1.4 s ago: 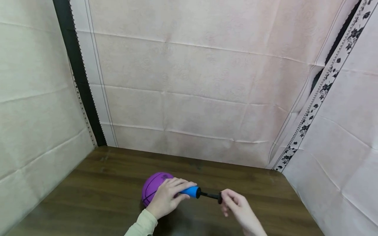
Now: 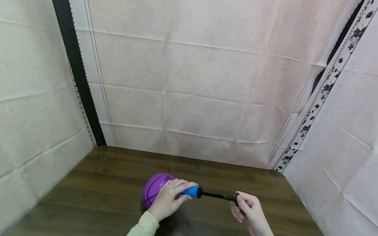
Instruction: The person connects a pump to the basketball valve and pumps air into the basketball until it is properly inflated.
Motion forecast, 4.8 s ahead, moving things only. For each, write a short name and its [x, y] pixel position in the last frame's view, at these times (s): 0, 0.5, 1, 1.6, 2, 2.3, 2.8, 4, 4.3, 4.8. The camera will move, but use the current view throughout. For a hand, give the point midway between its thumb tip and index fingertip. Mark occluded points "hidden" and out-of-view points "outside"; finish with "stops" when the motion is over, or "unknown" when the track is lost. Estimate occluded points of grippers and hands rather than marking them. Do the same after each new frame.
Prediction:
blue and black hand pump: [197, 192] [203, 198] [201, 201] [196, 194] [197, 194] [198, 194] [199, 197] [197, 195] stops
left hand: [194, 192] [201, 198] [197, 199] [192, 194] [193, 194] [194, 193] [196, 195] [193, 194] stops
right hand: [237, 203] [219, 206] [212, 209] [239, 205] [236, 206] [216, 202] [208, 200] [205, 202] [221, 198] [208, 198]

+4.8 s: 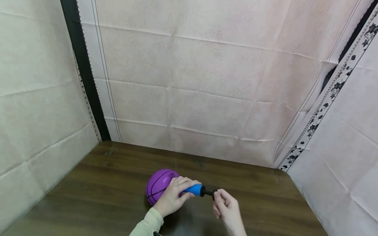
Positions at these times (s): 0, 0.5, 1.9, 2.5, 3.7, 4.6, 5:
right hand: [213, 196] [233, 197] [211, 200] [213, 202] [216, 203] [215, 204] [218, 203]

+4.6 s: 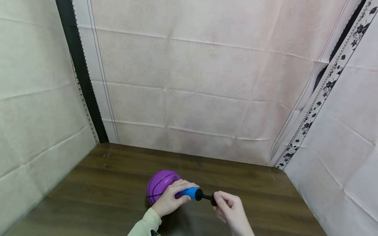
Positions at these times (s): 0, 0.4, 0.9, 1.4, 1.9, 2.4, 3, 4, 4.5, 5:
right hand: [212, 201] [216, 200] [222, 203] [208, 200] [232, 201] [206, 200] [216, 199] [207, 200] [227, 201] [206, 203]

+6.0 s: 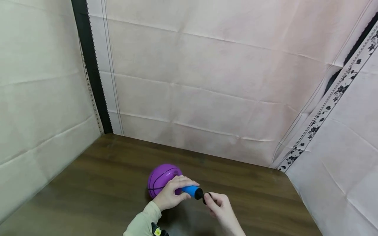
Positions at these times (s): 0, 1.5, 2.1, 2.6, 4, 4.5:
right hand: [208, 201] [216, 201] [225, 203] [210, 197] [223, 203] [205, 199]

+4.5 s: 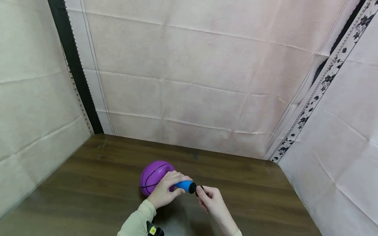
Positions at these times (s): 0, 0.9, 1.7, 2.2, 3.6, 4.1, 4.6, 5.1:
left hand: [189, 186] [186, 186] [187, 185] [185, 184] [186, 186] [182, 181] [187, 187] [186, 184]
right hand: [197, 195] [194, 197] [196, 195] [211, 202] [196, 195] [216, 198] [200, 198] [206, 197]

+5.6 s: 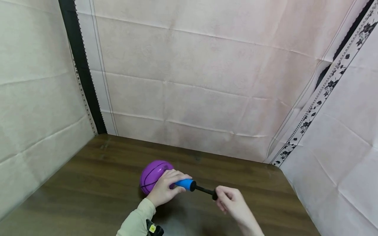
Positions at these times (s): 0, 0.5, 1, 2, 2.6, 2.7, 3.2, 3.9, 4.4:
blue and black hand pump: [191, 185] [192, 186] [189, 184] [187, 182] [192, 187] [191, 187] [186, 181] [185, 180] [192, 186]
left hand: [188, 184] [190, 185] [187, 183] [185, 182] [190, 186] [188, 185] [184, 180] [182, 179] [188, 185]
right hand: [214, 196] [204, 191] [211, 192] [216, 193] [199, 193] [200, 193] [211, 194] [219, 192] [199, 191]

